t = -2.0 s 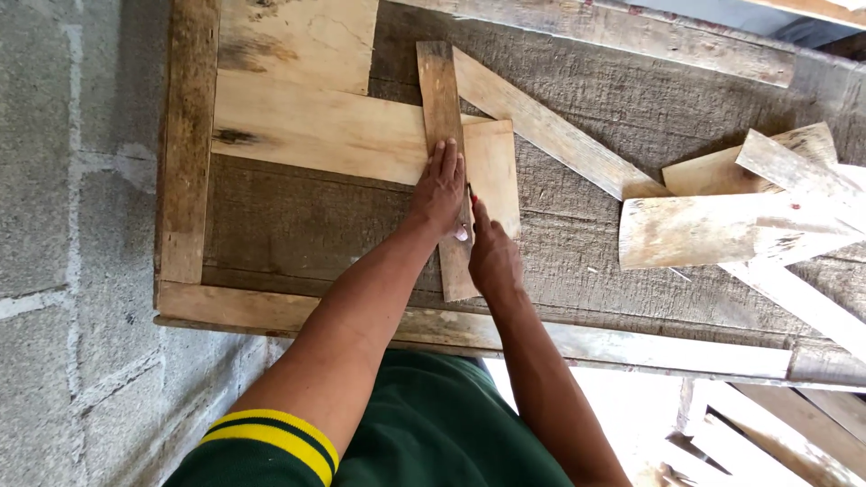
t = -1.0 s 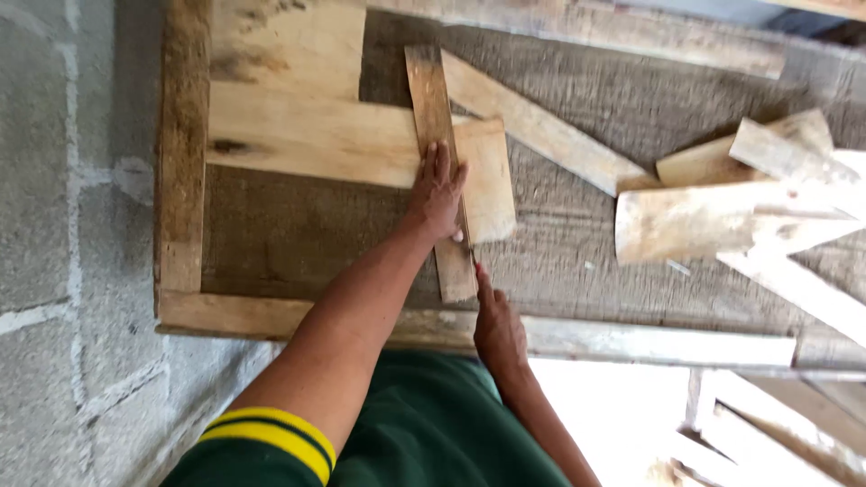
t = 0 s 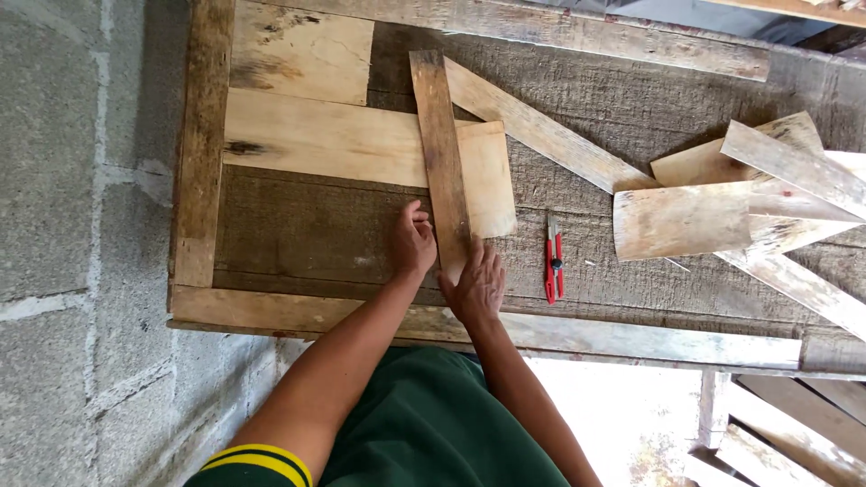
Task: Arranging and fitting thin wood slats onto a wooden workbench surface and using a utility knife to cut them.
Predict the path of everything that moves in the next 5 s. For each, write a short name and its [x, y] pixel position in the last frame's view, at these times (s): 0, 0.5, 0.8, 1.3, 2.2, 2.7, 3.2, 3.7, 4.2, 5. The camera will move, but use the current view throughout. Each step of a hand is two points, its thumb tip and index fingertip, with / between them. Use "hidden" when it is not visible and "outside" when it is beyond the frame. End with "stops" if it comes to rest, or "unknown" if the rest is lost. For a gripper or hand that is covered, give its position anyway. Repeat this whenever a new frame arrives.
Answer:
long dark brown wood slat: [442, 169] [499, 159] [504, 187] [483, 176] [471, 172] stops
short orange-tan wood slat: hidden [443, 185] [446, 185] [374, 186] stops
left hand: [422, 222]/[417, 202] [442, 216]/[418, 202] [439, 211]/[426, 202] [426, 205]/[423, 205] [466, 204]/[457, 194] [462, 209]/[454, 195] [462, 206]/[452, 193] [464, 207]/[455, 194] [457, 164]/[447, 143] [451, 157]/[436, 132]
right hand: [439, 275]/[478, 234] [514, 283]/[519, 252] [514, 291]/[519, 262] [484, 281]/[510, 249] [469, 233]/[497, 209] [462, 236]/[492, 217] [461, 241]/[495, 220] stops

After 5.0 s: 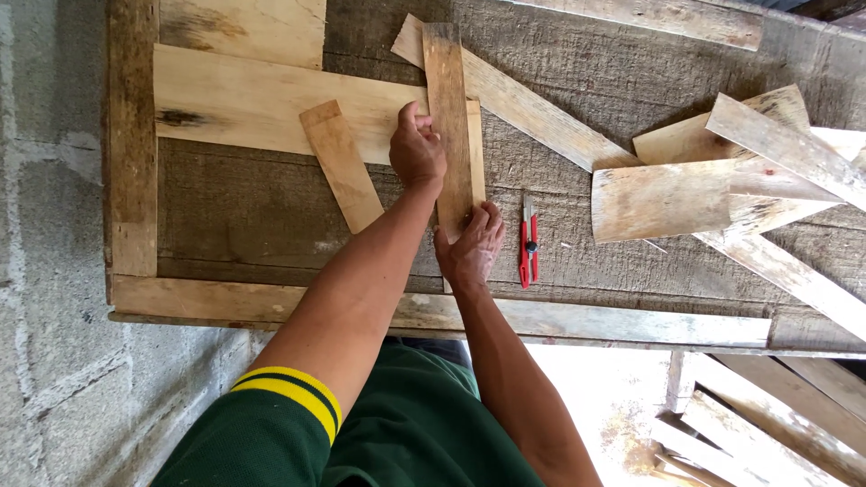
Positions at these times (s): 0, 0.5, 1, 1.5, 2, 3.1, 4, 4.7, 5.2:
red utility knife: [529, 243] [529, 243] [529, 243] [529, 243] [535, 231] [476, 119] [475, 138] [476, 174] [476, 196]
left hand: [431, 132]/[414, 103] [434, 131]/[414, 92] [436, 128]/[438, 115] [458, 176]/[451, 132] [462, 204]/[458, 112] [453, 187]/[464, 115] [454, 195]/[464, 112] [449, 175]/[461, 114] [453, 189]/[461, 118]
right hand: [438, 230]/[477, 206] [438, 230]/[477, 205] [440, 229]/[480, 206] [448, 230]/[483, 206] [524, 254]/[546, 243] [476, 165]/[487, 115] [486, 189]/[482, 139] [483, 219]/[485, 175] [483, 237]/[487, 199]

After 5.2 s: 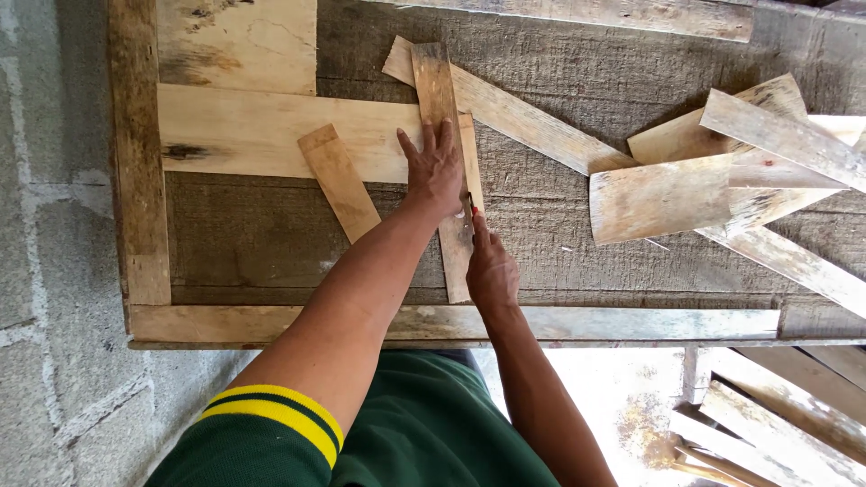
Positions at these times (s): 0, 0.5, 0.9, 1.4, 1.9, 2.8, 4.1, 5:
red utility knife: [472, 211] [475, 232] [478, 250] [484, 263] [468, 135] [466, 136] [480, 273] [556, 204]
thin narrow wood strip: [472, 168] [472, 168] [472, 168] [472, 168] [472, 168] [472, 168] [472, 168] [512, 174]
left hand: [449, 206]/[452, 137] [450, 214]/[451, 138] [451, 219]/[449, 139] [452, 219]/[446, 143] [453, 218]/[444, 136] [452, 206]/[452, 139] [450, 218]/[450, 147] [441, 230]/[422, 204]
right hand: [482, 251]/[484, 213] [483, 272]/[483, 233] [481, 287]/[486, 253] [493, 290]/[490, 257] [475, 162]/[474, 128] [473, 165]/[467, 131] [486, 304]/[487, 273] [499, 221]/[517, 213]

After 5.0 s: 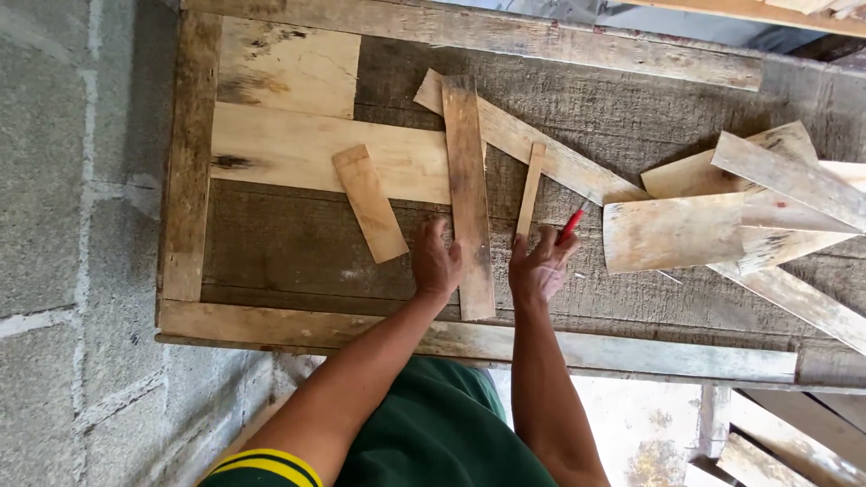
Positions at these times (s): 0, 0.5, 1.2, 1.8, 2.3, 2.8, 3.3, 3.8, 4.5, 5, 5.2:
red utility knife: [571, 225] [516, 239] [639, 252] [507, 217] [613, 210] [589, 240] [548, 228] stops
long dark brown wood slat: [468, 198] [466, 197] [591, 193] [560, 203] stops
short orange-tan wood slat: [369, 203] [369, 203] [369, 203] [365, 197] [379, 214] [375, 240] [309, 224] [267, 201] stops
short pale wood slat: hidden hidden [466, 196] [466, 196] [564, 188] [532, 201] [412, 197] stops
thin narrow wood strip: [530, 193] [514, 215] stops
left hand: [460, 243]/[444, 217] [450, 244]/[445, 229] [428, 236]/[418, 225] [400, 228]/[341, 207] [371, 251]/[335, 213] [349, 251]/[361, 217] [283, 224]/[288, 198] [209, 223]/[199, 202] [213, 227]/[207, 198] [205, 224]/[203, 196] [207, 223]/[206, 193]
right hand: [516, 238]/[533, 232] [465, 267]/[501, 237] [572, 269]/[617, 247] [465, 248]/[497, 222] [564, 237]/[595, 211] [516, 241]/[547, 204] [342, 250]/[334, 207] [300, 228]/[289, 184] [351, 199]/[347, 118] [352, 207]/[342, 126] [351, 207]/[338, 130]

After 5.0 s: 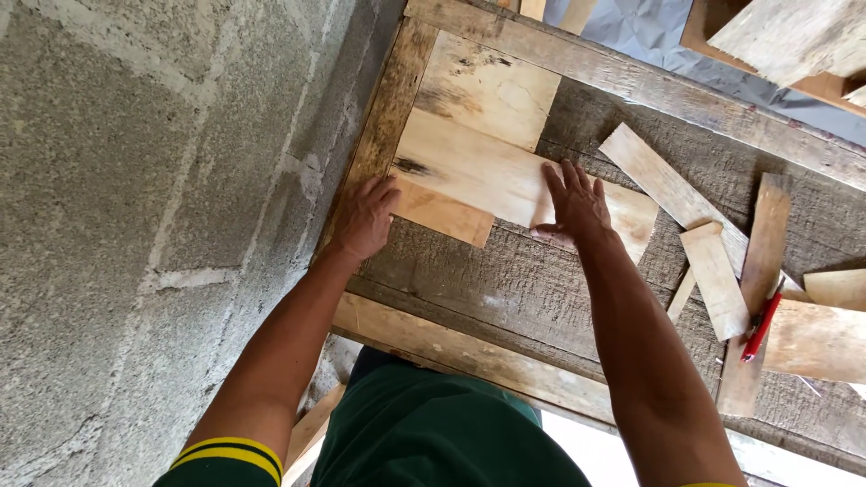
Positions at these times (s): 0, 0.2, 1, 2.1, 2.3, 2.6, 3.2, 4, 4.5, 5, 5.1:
short orange-tan wood slat: [440, 211] [442, 211] [452, 230] [461, 244] [461, 244] [461, 244] [461, 244] [510, 155] [495, 80] [496, 74] [497, 73]
stained rectangular wood panel: [487, 91] [487, 91] [487, 91] [499, 90] [553, 99] [762, 193] [757, 273] stops
left hand: [387, 217]/[395, 191] [387, 215]/[398, 188] [394, 219]/[416, 197] [416, 199]/[407, 156] [412, 196]/[407, 155] [409, 194]/[406, 155] [409, 187]/[409, 150] [422, 100]/[433, 82] [424, 103]/[443, 66] stops
right hand: [531, 240]/[547, 162] [530, 240]/[542, 165] [535, 243]/[535, 165] [546, 140]/[542, 110] [613, 153]/[606, 141] [711, 262]/[735, 252] [532, 286]/[532, 254] [530, 198]/[534, 167] [518, 111]/[521, 79] [518, 104]/[538, 77] [526, 109]/[550, 88]

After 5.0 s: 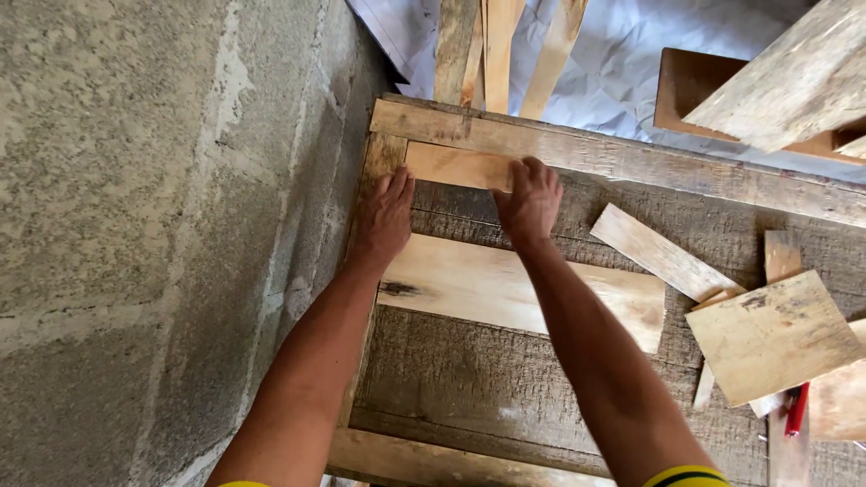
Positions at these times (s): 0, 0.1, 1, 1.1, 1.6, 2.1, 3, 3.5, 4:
red utility knife: [797, 407] [797, 407] [797, 407] [797, 407] [797, 407] [797, 407] [826, 392] [851, 442] [851, 442]
short pale wood slat: [765, 405] [765, 405] [765, 405] [765, 405] [765, 405] [765, 405] [765, 405] [856, 405] [591, 319]
stained rectangular wood panel: [774, 337] [774, 337] [774, 337] [774, 337] [774, 337] [762, 336] outside stops
left hand: [399, 206]/[409, 172] [398, 206]/[408, 171] [401, 204]/[408, 170] [402, 204]/[407, 170] [397, 204]/[401, 165] [453, 250]/[436, 205] [507, 331]/[497, 254] [499, 334]/[507, 255] [496, 267]/[494, 244]
right hand: [491, 195]/[505, 166] [500, 197]/[520, 174] [505, 199]/[511, 181] [505, 201]/[511, 180] [600, 259]/[618, 236] [701, 377]/[778, 383] [783, 384]/[805, 384] [718, 378]/[759, 349] [572, 313]/[586, 272]

